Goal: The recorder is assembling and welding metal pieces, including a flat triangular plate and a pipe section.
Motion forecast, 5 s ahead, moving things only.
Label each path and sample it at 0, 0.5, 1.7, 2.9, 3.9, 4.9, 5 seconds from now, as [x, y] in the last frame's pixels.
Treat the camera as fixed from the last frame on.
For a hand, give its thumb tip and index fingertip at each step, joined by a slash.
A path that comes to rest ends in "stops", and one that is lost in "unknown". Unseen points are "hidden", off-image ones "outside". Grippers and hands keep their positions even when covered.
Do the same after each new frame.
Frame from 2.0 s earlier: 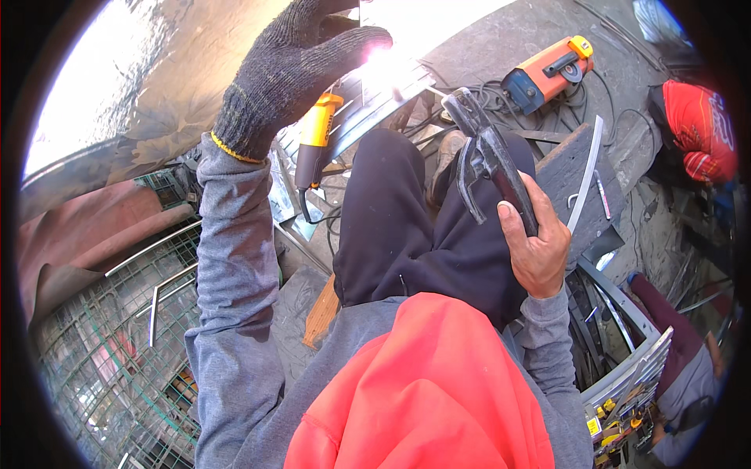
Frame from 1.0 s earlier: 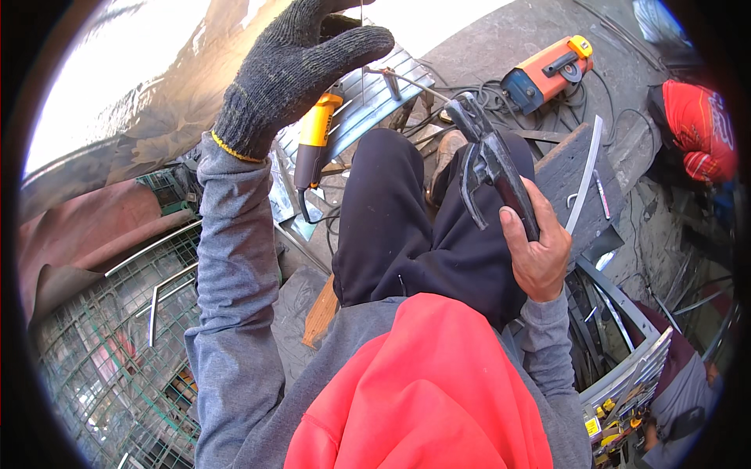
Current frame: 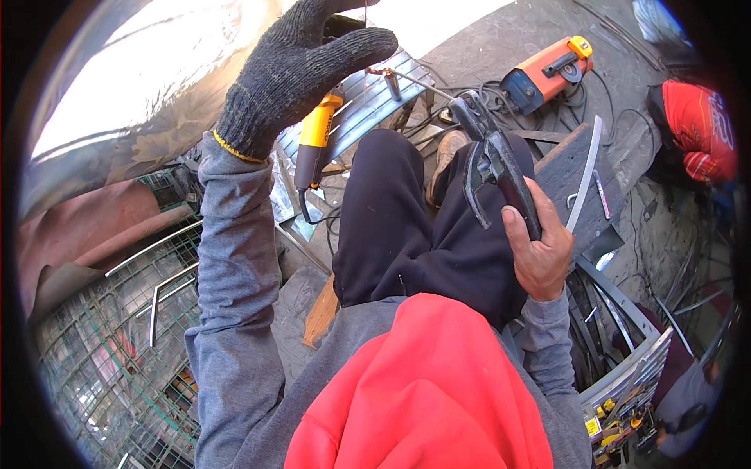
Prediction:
black welding electrode holder with rod: [498, 162] [494, 162] [501, 161] [507, 159] [496, 162] [515, 151] [521, 152]
steel plate with pipe handle (trowel): [368, 69] hidden [381, 66] [380, 70] [384, 68] [387, 72] [389, 73]
left hand: [392, 35]/outside [378, 31]/outside [384, 34]/outside [397, 18]/outside [407, 45]/outside [414, 43]/outside [413, 41]/outside

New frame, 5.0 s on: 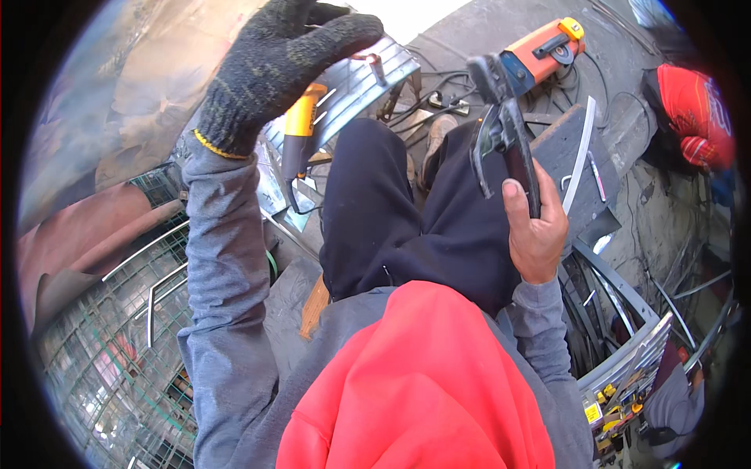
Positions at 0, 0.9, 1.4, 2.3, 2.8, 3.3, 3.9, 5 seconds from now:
black welding electrode holder with rod: [508, 131] [516, 170] [506, 147] [489, 122] [490, 121] [448, 193] [426, 191] [422, 188]
steel plate with pipe handle (trowel): [359, 56] [321, 29] [306, 80] [335, 169] [322, 158] [330, 103] [310, 87] [308, 90]
left hand: [380, 21]/outside [292, 56]/[285, 29] [268, 137]/[254, 108] [297, 200]/[305, 186] [298, 147]/[285, 147] [309, 81]/[323, 53] [327, 99]/[331, 72] [333, 99]/[337, 79]
right hand: [501, 185]/[523, 158] [501, 202]/[505, 198] [500, 172]/[498, 168] [486, 153]/[482, 155] [488, 156]/[483, 154] [463, 235]/[466, 203] [447, 230]/[455, 198] [444, 228]/[452, 197]

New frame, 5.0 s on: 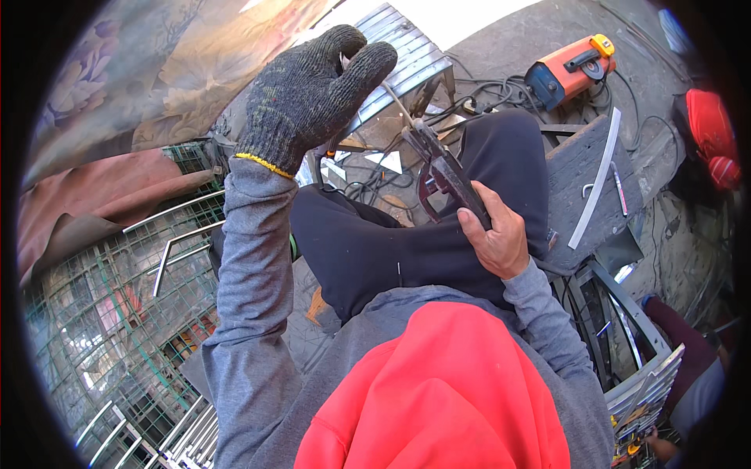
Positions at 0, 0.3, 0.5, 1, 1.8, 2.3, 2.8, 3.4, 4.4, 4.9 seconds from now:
left hand: [367, 73]/[372, 57] [371, 75]/[377, 58] [380, 73]/[390, 56] [359, 72]/[368, 52] [352, 69]/[361, 50] [370, 67]/[362, 48] [372, 67]/[357, 48] [370, 64]/[362, 47] [371, 58]/[366, 44] [358, 66]/[364, 51]

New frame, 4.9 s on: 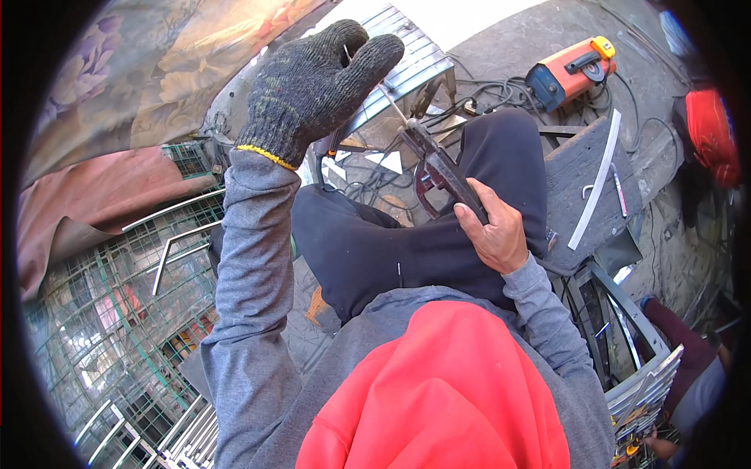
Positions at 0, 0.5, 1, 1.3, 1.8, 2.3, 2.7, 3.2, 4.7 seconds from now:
black welding electrode holder with rod: [442, 169] [445, 167] [443, 164] [440, 165] [445, 155] [441, 156] [453, 149] [473, 138] [579, 164]
steel plate with pipe handle (trowel): [350, 56] [349, 57] [346, 54] [348, 53] [347, 50] [354, 49] [350, 46] [340, 53] [282, 200]
left hand: [359, 65]/[366, 51] [368, 54]/[370, 50] [369, 49]/[370, 47] [387, 48]/[361, 45] [394, 49]/[365, 43] [377, 55]/[378, 43] [391, 53]/[363, 40] [288, 27]/[298, 0] [208, 133]/[217, 144]
right hand: [458, 208]/[469, 181] [460, 209]/[471, 179] [460, 205]/[471, 177] [458, 206]/[469, 178] [460, 198]/[471, 172] [457, 198]/[468, 173] [464, 196]/[473, 171] [476, 181]/[478, 165] [578, 175]/[600, 166]

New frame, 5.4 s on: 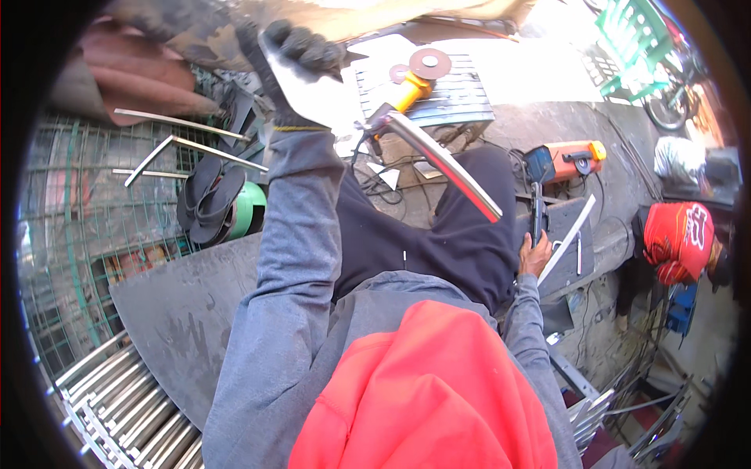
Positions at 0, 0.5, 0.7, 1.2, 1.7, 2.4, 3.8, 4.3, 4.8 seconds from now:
black welding electrode holder with rod: [537, 213] [548, 225] stops
steel plate with pipe handle (trowel): [340, 108] [340, 131] [360, 131] [423, 116] [438, 133] [452, 175] [380, 127] [390, 180] [387, 207]
left hand: [246, 35]/[260, 45] [260, 33]/[298, 40] [265, 25]/[320, 11] [352, 32]/[387, 34] [357, 109]/[361, 91] [401, 192]/[402, 170] [345, 161]/[354, 147] [380, 239]/[383, 246] [380, 268]/[389, 250]
right hand: [527, 233]/[542, 229] [533, 236]/[555, 239] [529, 216]/[522, 206] [460, 212]/[466, 229] [477, 204]/[502, 211] [517, 213]/[542, 200] [597, 345]/[612, 295] [545, 259]/[550, 234] [543, 238]/[521, 236]

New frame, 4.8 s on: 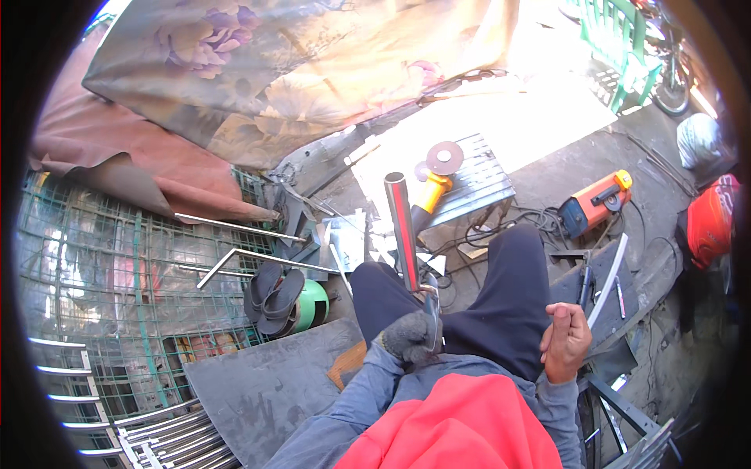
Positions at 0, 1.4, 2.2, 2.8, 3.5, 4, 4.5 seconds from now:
steel plate with pipe handle (trowel): [429, 299] [441, 257] [439, 244] [423, 237] [393, 231] [426, 250] [380, 278]
left hand: [427, 352]/[435, 336] [456, 295]/[417, 277] [452, 295]/[446, 286] [455, 300]/[454, 287] [379, 275]/[378, 277] [355, 252]/[371, 231] [323, 268]/[332, 247]
right hand: [561, 308]/[549, 306] [478, 314]/[479, 301] [473, 317]/[468, 314] [473, 317]/[468, 315] [525, 273]/[527, 263] [493, 296]/[492, 251] [522, 328]/[527, 267]

